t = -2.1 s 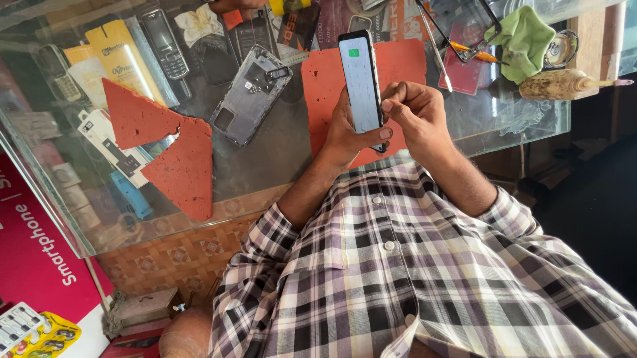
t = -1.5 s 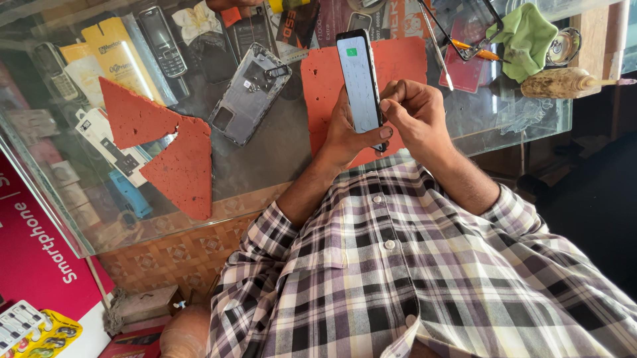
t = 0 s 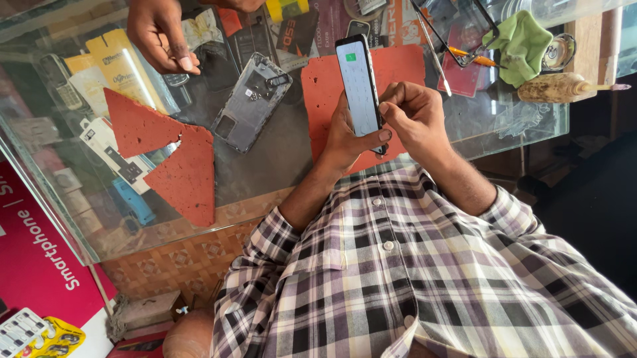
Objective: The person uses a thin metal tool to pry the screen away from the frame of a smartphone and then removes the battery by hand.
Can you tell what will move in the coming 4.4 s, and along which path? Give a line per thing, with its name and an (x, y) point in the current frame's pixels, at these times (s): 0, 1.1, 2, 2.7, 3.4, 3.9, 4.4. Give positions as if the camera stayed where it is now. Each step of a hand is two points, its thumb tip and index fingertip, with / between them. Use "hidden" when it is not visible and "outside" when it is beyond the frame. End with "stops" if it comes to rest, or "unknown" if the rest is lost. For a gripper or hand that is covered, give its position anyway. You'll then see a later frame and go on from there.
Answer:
right hand: (382, 103)/(393, 116) (385, 101)/(392, 114) (382, 109)/(387, 117) (385, 103)/(388, 112) (385, 104)/(388, 111) (384, 117)/(387, 119) (422, 59)/(423, 57)

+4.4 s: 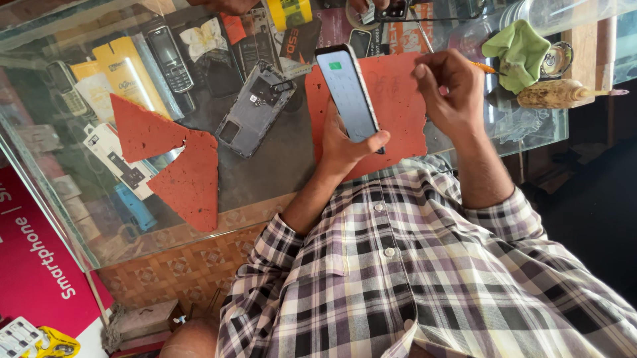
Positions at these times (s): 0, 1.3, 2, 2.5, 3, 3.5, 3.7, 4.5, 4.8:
smartphone without back cover: (349, 96) (426, 148) (400, 119) (393, 115) (395, 115) (396, 116) (399, 115) (393, 115) (394, 114)
left hand: (384, 133)/(359, 93) (405, 195)/(388, 179) (371, 147)/(368, 152) (362, 141)/(360, 146) (367, 143)/(369, 146) (368, 144)/(363, 152) (370, 142)/(367, 148) (363, 138)/(364, 140) (364, 138)/(363, 143)
right hand: (417, 65)/(418, 63) (438, 144)/(422, 124) (410, 119)/(408, 91) (400, 115)/(393, 83) (404, 116)/(393, 87) (404, 118)/(397, 91) (406, 114)/(399, 87) (398, 113)/(391, 83) (399, 113)/(394, 87)

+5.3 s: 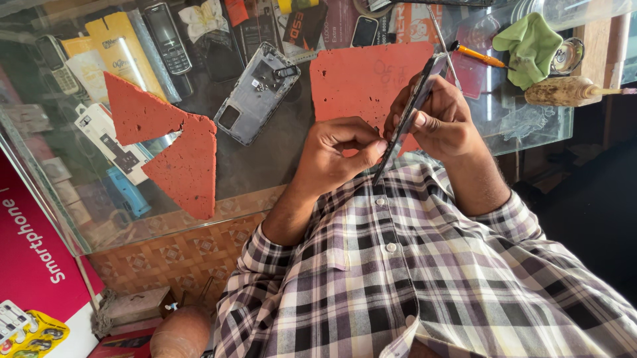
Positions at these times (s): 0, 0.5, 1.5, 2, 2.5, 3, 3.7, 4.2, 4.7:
smartphone without back cover: (409, 115) (406, 108) (352, 97) (354, 98) (344, 99) (343, 96) (351, 98) stops
left hand: (382, 145)/(380, 151) (376, 138)/(373, 145) (372, 86)/(349, 76) (374, 88)/(351, 83) (326, 103)/(363, 45) (329, 98)/(356, 45) (357, 83)/(345, 72) (357, 84)/(346, 75) (352, 84)/(346, 74)
right hand: (417, 116)/(412, 92) (413, 111)/(408, 84) (400, 104)/(399, 107) (380, 115)/(382, 117) (392, 114)/(393, 115) (388, 112)/(391, 110) (381, 116)/(379, 114) (380, 115)/(380, 119) (379, 111)/(380, 115)

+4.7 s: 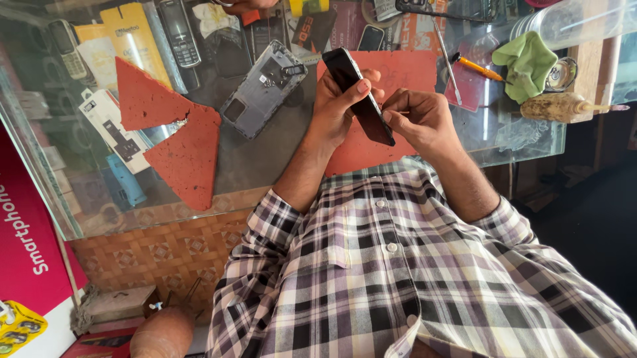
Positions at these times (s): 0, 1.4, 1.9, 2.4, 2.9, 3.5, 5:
left hand: (362, 85)/(357, 76) (374, 86)/(361, 80) (375, 86)/(364, 83) (374, 85)/(364, 85) (376, 81)/(364, 77) (377, 80)/(364, 75) (376, 86)/(362, 79)
right hand: (386, 115)/(387, 119) (389, 106)/(389, 109) (389, 107)/(388, 106) (391, 110)/(395, 107) (391, 102)/(390, 104) stops

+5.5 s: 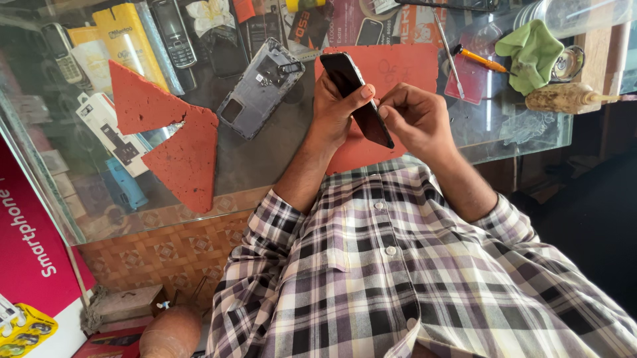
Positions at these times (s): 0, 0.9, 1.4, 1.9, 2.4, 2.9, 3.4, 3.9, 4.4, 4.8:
smartphone without back cover: (357, 100) (392, 88) (359, 107) (357, 116) (356, 119) (356, 119) (355, 119) (357, 118) (364, 102) (369, 114)
left hand: (371, 87)/(356, 84) (278, 83)/(337, 80) (365, 90)/(365, 75) (356, 84)/(349, 85) (356, 83)/(351, 89) (359, 84)/(351, 91) (363, 85)/(350, 89) (363, 84)/(349, 88) (303, 85)/(343, 69) (365, 110)/(353, 61)
right hand: (383, 110)/(382, 113) (436, 78)/(439, 76) (404, 87)/(404, 69) (377, 122)/(378, 120) (374, 109)/(377, 119) (374, 111)/(380, 119) (375, 112)/(382, 120) (377, 111)/(383, 118) (382, 100)/(380, 81) (378, 107)/(362, 103)

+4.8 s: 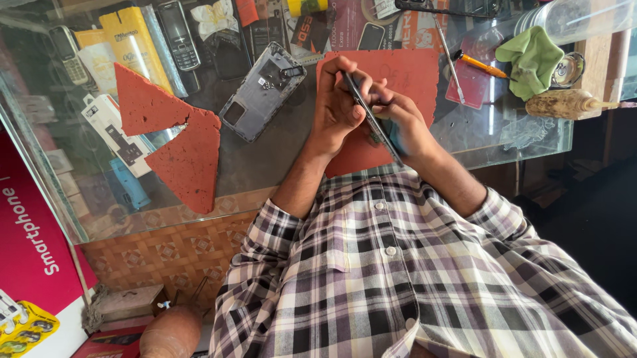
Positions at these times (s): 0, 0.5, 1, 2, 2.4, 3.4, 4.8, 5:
smartphone without back cover: (370, 114) (360, 109) (358, 109) (358, 135) (351, 131) (364, 102) (353, 118) (359, 113)
thin metal pry tool: (449, 60) (449, 60) (449, 60) (449, 60) (449, 60) (449, 60) (451, 99) (413, 110)
left hand: (366, 110)/(354, 62) (360, 102)/(333, 71) (361, 104)/(335, 75) (345, 153)/(338, 98) (342, 153)/(336, 109) (369, 113)/(356, 77) (361, 120)/(359, 92) (368, 121)/(363, 91)
right hand: (379, 108)/(363, 104) (382, 114)/(384, 118) (381, 111)/(386, 117) (363, 152)/(374, 153) (359, 151)/(369, 158) (366, 151)/(384, 107) (416, 107)/(422, 101) (388, 119)/(394, 114)

